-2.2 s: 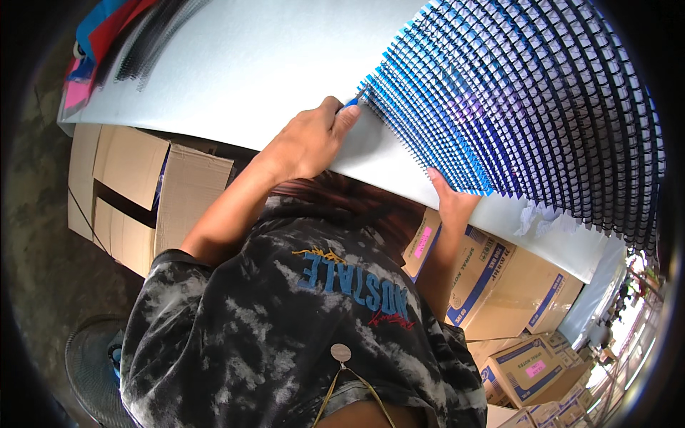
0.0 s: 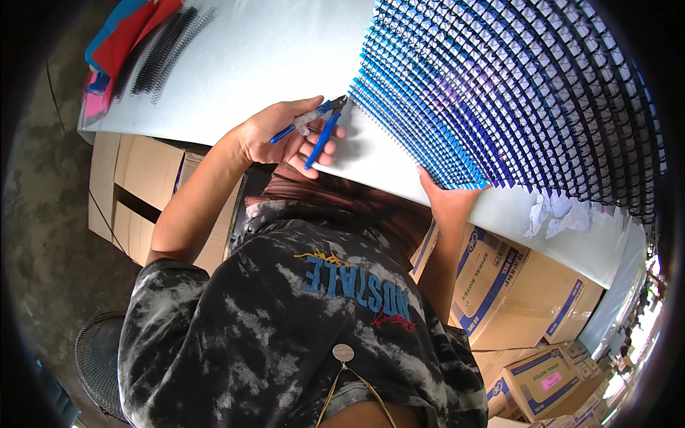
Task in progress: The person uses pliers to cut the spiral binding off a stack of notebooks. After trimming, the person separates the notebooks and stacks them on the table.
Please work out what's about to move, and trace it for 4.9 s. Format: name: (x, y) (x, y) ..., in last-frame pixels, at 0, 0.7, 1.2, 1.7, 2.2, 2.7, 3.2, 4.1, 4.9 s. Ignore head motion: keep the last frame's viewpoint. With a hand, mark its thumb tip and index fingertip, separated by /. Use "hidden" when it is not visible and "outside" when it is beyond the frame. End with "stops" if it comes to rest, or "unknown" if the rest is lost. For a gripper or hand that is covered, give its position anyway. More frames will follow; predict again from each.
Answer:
blue-handled cutting pliers: (318, 122) (265, 60) (253, 65) stops
tall stack of blue and pink spiral notebooks: (498, 96) (498, 74) (492, 36) (486, 29) outside outside outside stops
left hand: (318, 95)/(343, 134) (269, 79)/(256, 52) (336, 111)/(342, 87) (367, 61)/(364, 48) outside/(411, 9) outside/(399, 5) (357, 0)/(378, 12) (359, 3)/(377, 15) (361, 8)/(378, 20)
right hand: (420, 167)/(482, 154) (526, 176)/(523, 158) (529, 94)/(499, 78) (507, 95)/(481, 80) (447, 131)/(455, 111) (440, 128)/(465, 119) (435, 121)/(464, 115) stops

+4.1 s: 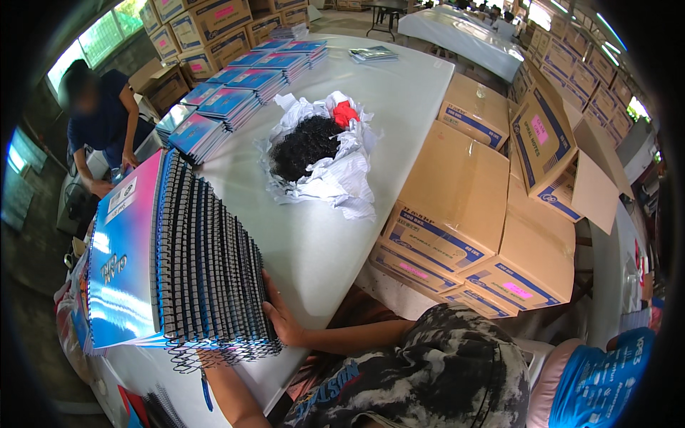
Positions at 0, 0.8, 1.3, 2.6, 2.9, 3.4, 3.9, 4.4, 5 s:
blue-handled cutting pliers: (205, 389) (205, 389) (205, 389) (205, 389) (205, 389) (205, 389) (205, 389) (215, 391) (255, 363)
tall stack of blue and pink spiral notebooks: (177, 267) (175, 263) (185, 255) (188, 266) (211, 248) (199, 289) stops
left hand: (183, 305)/(195, 295) (187, 306)/(198, 297) (184, 280)/(196, 272) (222, 358)/(231, 332) (193, 339)/(212, 321) (133, 359)/(140, 344) (157, 349)/(149, 343) (210, 386)/(215, 377) (246, 354)/(259, 339)
right hand: (263, 302)/(266, 272) (263, 302)/(266, 271) (274, 300)/(267, 270) (265, 233)/(253, 240) (303, 273)/(288, 266) (249, 297)/(258, 220) (244, 322)/(261, 233) (195, 384)/(188, 378) (231, 339)/(224, 332)

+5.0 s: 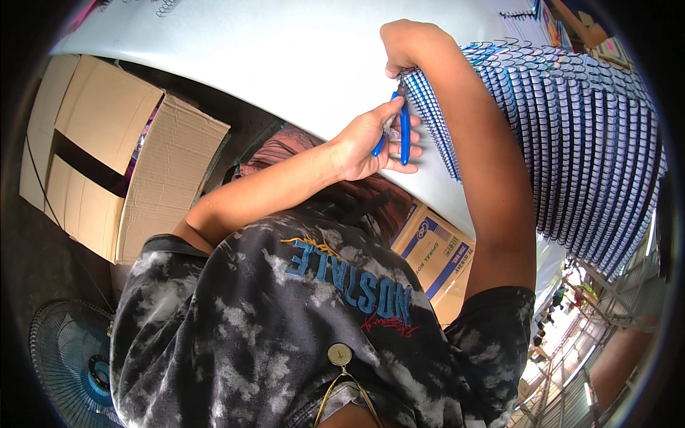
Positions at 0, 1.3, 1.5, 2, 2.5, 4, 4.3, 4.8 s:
left hand: (395, 99)/(422, 126) (399, 95)/(415, 128) (401, 96)/(413, 129) (402, 94)/(412, 128) (403, 96)/(413, 130) (406, 92)/(414, 128) (410, 88)/(423, 125) (411, 88)/(426, 125)
right hand: (399, 69)/(403, 59) (400, 64)/(399, 60) (402, 63)/(401, 60) (407, 62)/(402, 57) (407, 64)/(404, 56) (400, 54)/(404, 52) (404, 54)/(406, 51) (411, 49)/(410, 49)

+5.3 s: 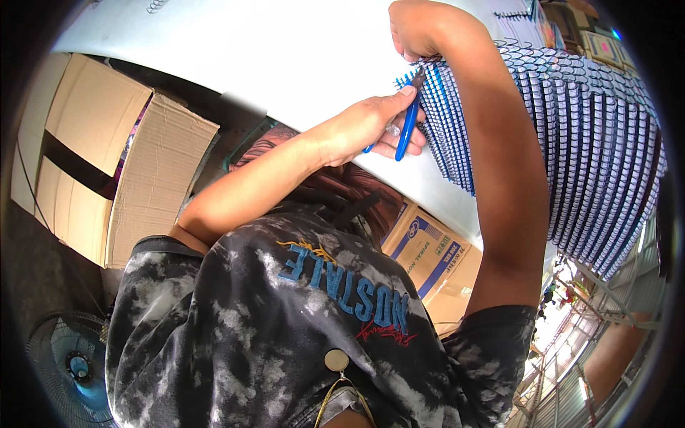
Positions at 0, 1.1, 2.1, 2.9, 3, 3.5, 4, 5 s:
blue-handled cutting pliers: (406, 112) (412, 104) (415, 105) (421, 109) (429, 116) (432, 117) (438, 121) (450, 119)
bunch of black spiral wire offcuts: hidden hidden hidden hidden hidden (481, 57) (475, 52) (496, 54)
left hand: (407, 85)/(423, 122) (415, 78)/(427, 119) (419, 79)/(429, 118) (427, 87)/(441, 127) (428, 85)/(442, 126) (438, 87)/(446, 130) (440, 93)/(452, 132) (454, 94)/(465, 133)
right hand: (415, 52)/(415, 44) (423, 52)/(412, 42) (423, 50)/(427, 48) (443, 51)/(441, 49) (446, 50)/(443, 48) (470, 60)/(469, 58) (467, 57)/(449, 52) (498, 55)/(491, 50)

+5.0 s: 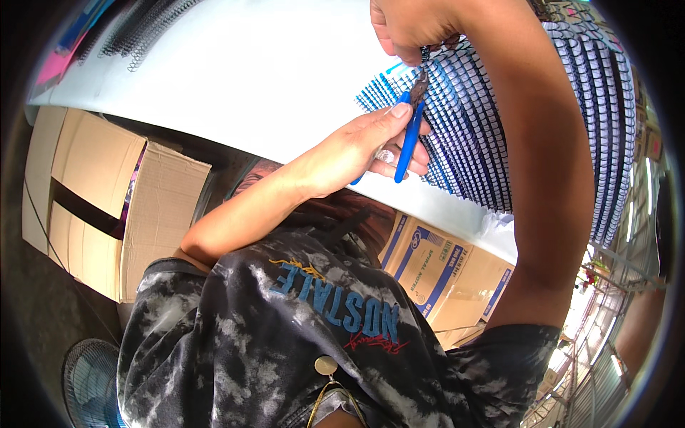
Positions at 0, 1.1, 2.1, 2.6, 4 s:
blue-handled cutting pliers: (405, 122) (398, 119) (425, 128) (431, 131) (451, 107)
bunch of black spiral wire offcuts: (430, 47) (421, 36) (462, 38) (472, 41) (501, 29)
left hand: (398, 97)/(426, 132) (390, 89)/(421, 134) (418, 93)/(443, 141) (425, 97)/(453, 147) (432, 58)/(477, 128)
right hand: (429, 48)/(427, 44) (426, 50)/(400, 43) (457, 41)/(452, 40) (461, 37)/(455, 31) (507, 52)/(496, 25)

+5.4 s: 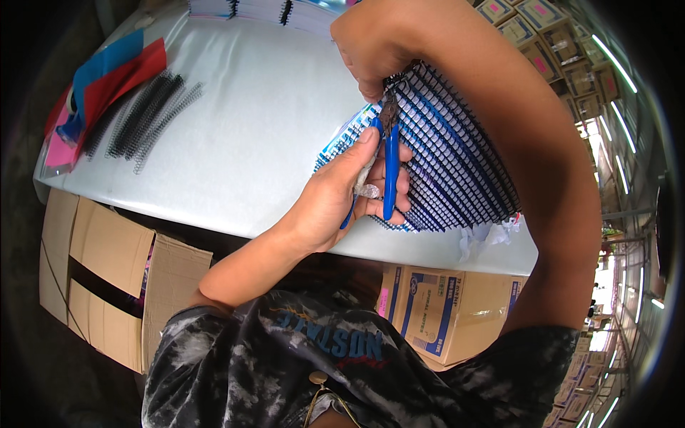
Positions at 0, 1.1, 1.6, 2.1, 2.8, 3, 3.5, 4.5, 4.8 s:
blue-handled cutting pliers: (379, 153) (381, 139) (379, 136) (385, 129) (407, 135) (420, 137) (414, 120) (392, 174) (256, 180)
bunch of black spiral wire offcuts: (398, 75) hidden (374, 73) (369, 63) (404, 46) (411, 51) (381, 44) (523, 108) (541, 121)
left hand: (360, 123)/(407, 155) (362, 104)/(418, 141) (352, 103)/(413, 146) (359, 93)/(420, 139) (389, 94)/(439, 141) (409, 99)/(451, 145) (373, 82)/(444, 131) (357, 131)/(418, 174) (238, 158)/(274, 170)
right hand: (376, 80)/(376, 60) (364, 82)/(362, 57) (362, 79)/(360, 51) (355, 67)/(365, 49) (373, 57)/(395, 35) (376, 51)/(401, 45) (356, 26)/(380, 19) outside (544, 103)/(536, 110)

